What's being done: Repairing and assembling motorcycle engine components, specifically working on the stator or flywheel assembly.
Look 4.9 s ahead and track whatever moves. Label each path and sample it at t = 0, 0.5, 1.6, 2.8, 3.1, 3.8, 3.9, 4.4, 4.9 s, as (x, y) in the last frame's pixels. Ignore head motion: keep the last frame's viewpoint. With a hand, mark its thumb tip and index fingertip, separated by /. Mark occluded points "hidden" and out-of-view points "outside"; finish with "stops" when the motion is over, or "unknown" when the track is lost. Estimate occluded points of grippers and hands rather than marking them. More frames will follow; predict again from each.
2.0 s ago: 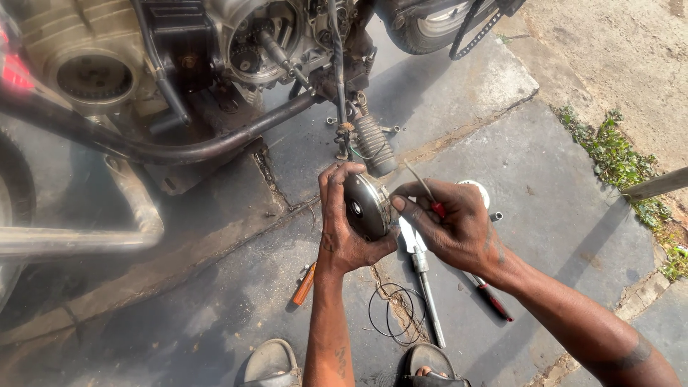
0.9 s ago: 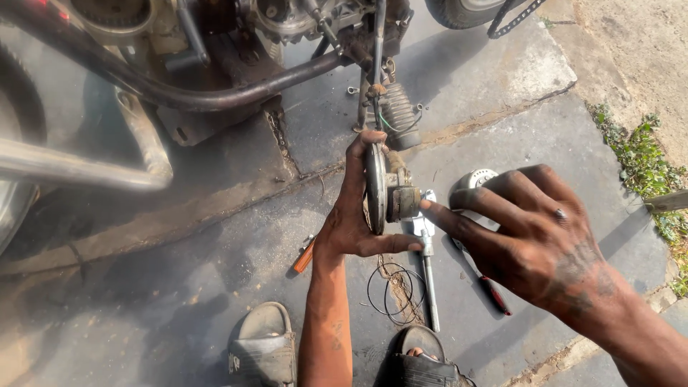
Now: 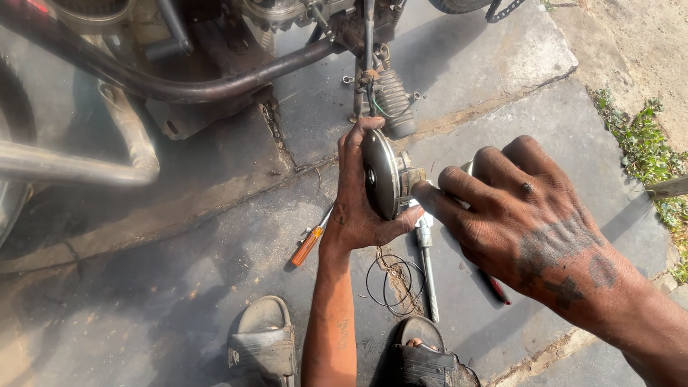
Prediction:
round stator plate with coils: (387, 176) (385, 174) (381, 170) (390, 168) (390, 168) (386, 172) (387, 174) (396, 187) (356, 148)
small red screwdriver: (468, 177) hidden (458, 178) (446, 228) (448, 229) (497, 204) (500, 194) (491, 199) (407, 192)
left hand: (419, 212)/(373, 126) (416, 212)/(369, 124) (415, 210)/(369, 113) (433, 213)/(373, 114) (433, 215)/(372, 115) (421, 222)/(370, 117) (421, 224)/(373, 116) (442, 263)/(356, 134) (365, 202)/(326, 132)
right hand: (459, 217)/(432, 195) (464, 210)/(421, 194) (456, 213)/(423, 191) (428, 208)/(415, 186) (423, 209)/(418, 186) (457, 203)/(470, 195) (442, 205)/(450, 158) (433, 219)/(424, 164) (371, 187)/(378, 152)

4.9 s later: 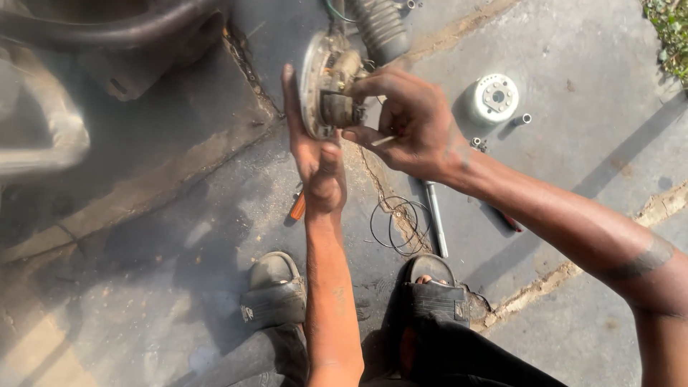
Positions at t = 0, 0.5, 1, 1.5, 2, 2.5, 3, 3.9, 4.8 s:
round stator plate with coils: (328, 88) (313, 33) hidden hidden hidden (329, 5) (325, 5) (391, 80) (397, 82)
small red screwdriver: (389, 137) (386, 122) (419, 140) (451, 158) stops
thin black rubber O-ring: (409, 229) (409, 229) (409, 229) (419, 185) (432, 124) (432, 147) (442, 125) (414, 102) (402, 80)
left hand: (339, 156)/(288, 72) (325, 129)/(344, 108) (355, 117)/(358, 111) (373, 129)/(372, 127) (391, 144)/(387, 141) (378, 36)/outside (359, 19)/outside (410, 95)/(370, 33) (361, 56)/(378, 38)
right hand: (348, 135)/(351, 91) (375, 139)/(371, 130) (440, 163)/(436, 163) (434, 192)/(435, 191) (472, 102)/(471, 97) (469, 112)/(466, 114) (470, 103)/(466, 106) (417, 63)/(421, 53) (391, 47)/(372, 42)

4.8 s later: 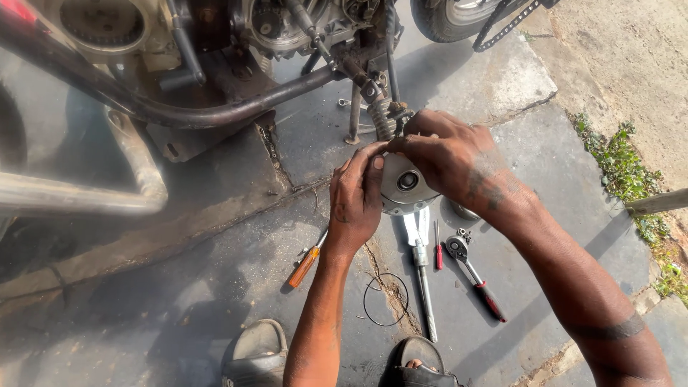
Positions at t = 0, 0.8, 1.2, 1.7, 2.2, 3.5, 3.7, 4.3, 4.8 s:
round stator plate with coils: (406, 180) (413, 177) (415, 175) (421, 169) (425, 167) (421, 168) (419, 168) (420, 167) (425, 162)
thin black rubber O-ring: (409, 177) (419, 169) (418, 165) (419, 168) (426, 164) (421, 164) (419, 165) (419, 167) (424, 162)
left hand: (382, 158)/(393, 145) (383, 162)/(388, 148) (383, 161)/(387, 148) (387, 163)/(388, 146) (394, 166)/(391, 144) (393, 170)/(392, 144) (392, 168)/(390, 144) (392, 169)/(390, 143) (369, 177)/(392, 144)
right hand: (403, 153)/(389, 148) (430, 143)/(422, 138) (455, 169)/(448, 162) (438, 205)/(437, 199) (431, 207)/(435, 207) (450, 194)/(452, 187) (444, 194)/(449, 190) (410, 206)/(430, 203) (391, 176)/(408, 177)

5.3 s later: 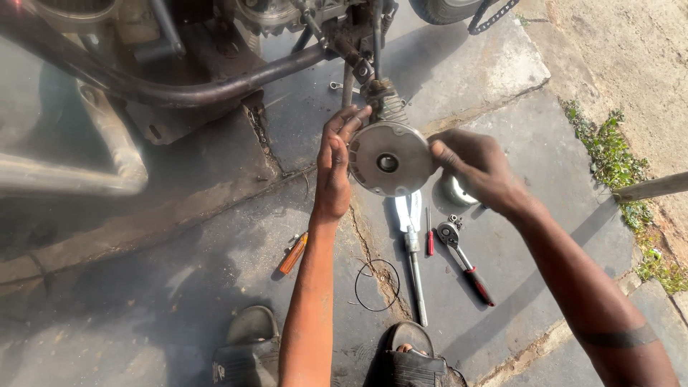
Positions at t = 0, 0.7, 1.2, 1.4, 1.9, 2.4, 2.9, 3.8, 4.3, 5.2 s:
round stator plate with coils: (389, 160) (314, 141) (312, 143) (312, 153) (315, 154) (307, 155) (315, 149) (317, 131) (316, 126) (317, 119)
left hand: (334, 144)/(352, 107) (288, 128)/(337, 111) (282, 144)/(329, 130) (283, 153)/(327, 136) (273, 157)/(320, 137) (270, 156)/(311, 137) (276, 157)/(322, 136) (289, 151)/(308, 135) (290, 144)/(308, 126) (286, 136)/(314, 123)
right hand: (433, 154)/(432, 147) (345, 238)/(342, 217) (372, 132)/(368, 128) (333, 124)/(334, 115) (343, 129)/(349, 123) (386, 127)/(380, 125) (389, 100)/(389, 101) (343, 142)/(331, 131) (352, 194)/(347, 175) (401, 237)/(399, 223)

